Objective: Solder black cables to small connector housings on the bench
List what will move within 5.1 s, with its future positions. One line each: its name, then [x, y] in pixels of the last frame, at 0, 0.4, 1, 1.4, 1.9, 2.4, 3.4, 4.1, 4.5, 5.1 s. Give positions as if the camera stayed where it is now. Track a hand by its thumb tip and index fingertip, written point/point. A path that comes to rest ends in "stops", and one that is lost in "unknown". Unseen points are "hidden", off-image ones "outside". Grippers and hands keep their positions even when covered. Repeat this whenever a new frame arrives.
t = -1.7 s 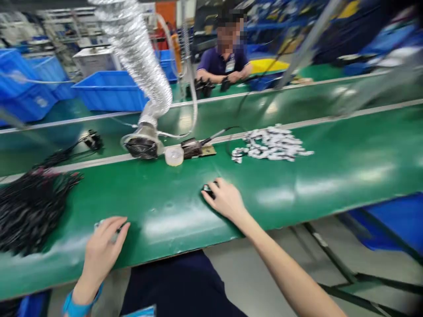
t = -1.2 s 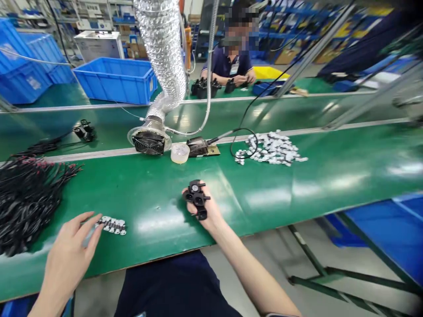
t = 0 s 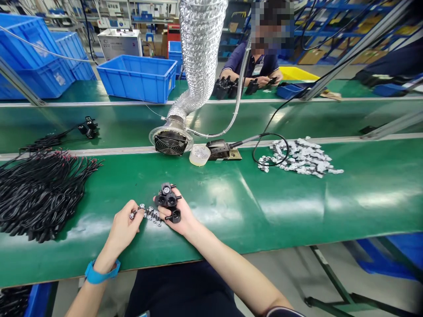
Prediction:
strip of small white circuit boards: [151, 214] [147, 218] [134, 202] [134, 202] [134, 202] [134, 202] [143, 219] [146, 212] stops
left hand: [143, 210]/[138, 216] [136, 209]/[139, 209] [145, 202]/[151, 199] [159, 208]/[162, 195] [158, 212]/[166, 200] [157, 209]/[163, 199] [133, 209]/[134, 210] [134, 206]/[138, 202] [147, 214]/[149, 200] [146, 205]/[145, 202]

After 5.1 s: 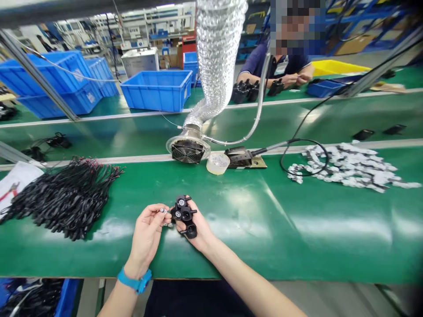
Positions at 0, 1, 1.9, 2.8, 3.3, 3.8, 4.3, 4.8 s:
strip of small white circuit boards: [166, 219] [166, 219] [166, 219] [166, 219] [160, 223] [155, 220] [155, 213] [167, 222]
left hand: [163, 213]/[162, 210] outside [188, 219]/[191, 217] [154, 210]/[154, 203] [152, 214]/[153, 212] [146, 213]/[146, 204] [148, 207]/[149, 205] [160, 214]/[159, 212]
right hand: [184, 195]/[174, 209] [179, 202]/[170, 213] [194, 191]/[179, 201] [189, 192]/[181, 203] stops

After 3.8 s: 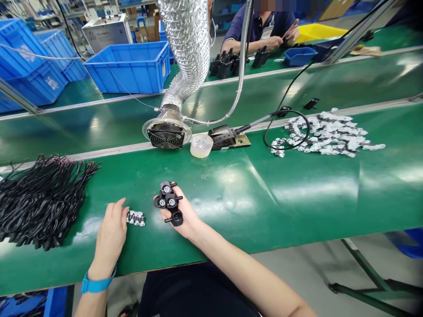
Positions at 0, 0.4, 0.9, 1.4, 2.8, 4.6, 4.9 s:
bunch of four black connector housings: [169, 202] [169, 201] [168, 201] [171, 194] [183, 204] stops
strip of small white circuit boards: [135, 217] [132, 211] [141, 222] [141, 222] hidden [121, 224] [122, 224]
pair of black connector housings: [297, 107] [297, 107] [297, 107] [297, 107] [297, 107] [230, 110] [277, 100]
left hand: [126, 211]/[126, 201] [126, 205]/[128, 202] [137, 212]/[136, 209] [172, 223]/[173, 212] unknown
right hand: [170, 181]/[163, 195] [170, 181]/[163, 194] [171, 181]/[162, 193] [179, 177]/[170, 189] [188, 180]/[193, 166] [223, 112]/[227, 112] [277, 87]/[275, 88]

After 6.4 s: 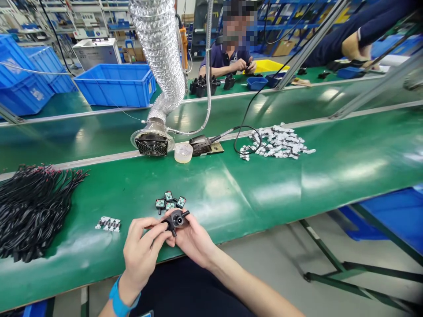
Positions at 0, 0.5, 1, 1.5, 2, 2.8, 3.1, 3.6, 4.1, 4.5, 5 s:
strip of small white circuit boards: [108, 225] [108, 225] [108, 225] [109, 225] [109, 218] [109, 216] [109, 216] [109, 216] [109, 216] [109, 216] [137, 188]
pair of black connector housings: [176, 220] [175, 225] [168, 226] [167, 223] [168, 224] [169, 225] [173, 225] [174, 225] [175, 225] [176, 228] [175, 230]
left hand: [163, 230]/[167, 225] [165, 234]/[165, 227] [129, 236]/[124, 219] [99, 229]/[100, 222] [107, 221]/[106, 216] [139, 227]/[143, 215] [165, 234]/[167, 215] [166, 237]/[172, 233] [169, 235]/[174, 232] [150, 227]/[146, 212] [136, 194]/[130, 193]
right hand: [182, 209]/[168, 215] [180, 214]/[166, 219] [175, 213]/[163, 221] [173, 211]/[161, 219] [175, 212]/[163, 221] [176, 213]/[165, 222] [177, 216]/[166, 221] [177, 216]/[167, 222] [179, 215]/[168, 219] [184, 214]/[171, 222] [169, 238]/[172, 223]

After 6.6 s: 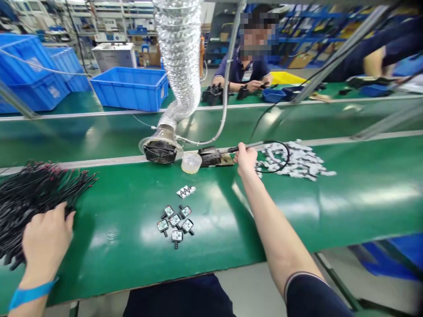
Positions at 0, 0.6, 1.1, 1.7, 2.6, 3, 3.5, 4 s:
single black connector housing: [177, 236] [177, 236] [165, 226] [155, 240] stops
grey soldering iron: [241, 148] [224, 197] [176, 239] [163, 247] [201, 227] [196, 227] [194, 227] [194, 230]
bundled black cable: [69, 210] [97, 209] [90, 235] [91, 240] [98, 240] stops
left hand: [73, 216]/[72, 215] [108, 216]/[101, 209] [135, 217]/[136, 215] [142, 244]/[144, 245] [153, 242]/[153, 247] stops
right hand: [239, 138]/[241, 147] [211, 184]/[205, 175] [167, 235]/[163, 222] [157, 246]/[146, 233] [188, 219]/[179, 232] [178, 223]/[172, 236] [176, 223]/[170, 237] [175, 226]/[169, 238]

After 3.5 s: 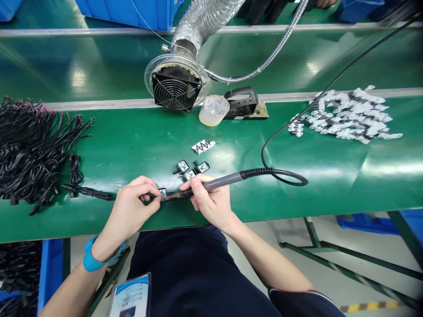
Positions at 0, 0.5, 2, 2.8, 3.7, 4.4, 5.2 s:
grey soldering iron: [215, 183] [215, 186] [216, 190] [219, 189] [231, 199] [222, 195] [223, 196]
bundled black cable: [94, 193] [94, 192] [97, 191] [100, 190] stops
right hand: [192, 178]/[182, 192] [192, 181]/[181, 193] [191, 183]/[181, 195] [194, 182]/[183, 194] [205, 190]/[190, 197] [193, 188]/[183, 197] [195, 189]/[183, 197]

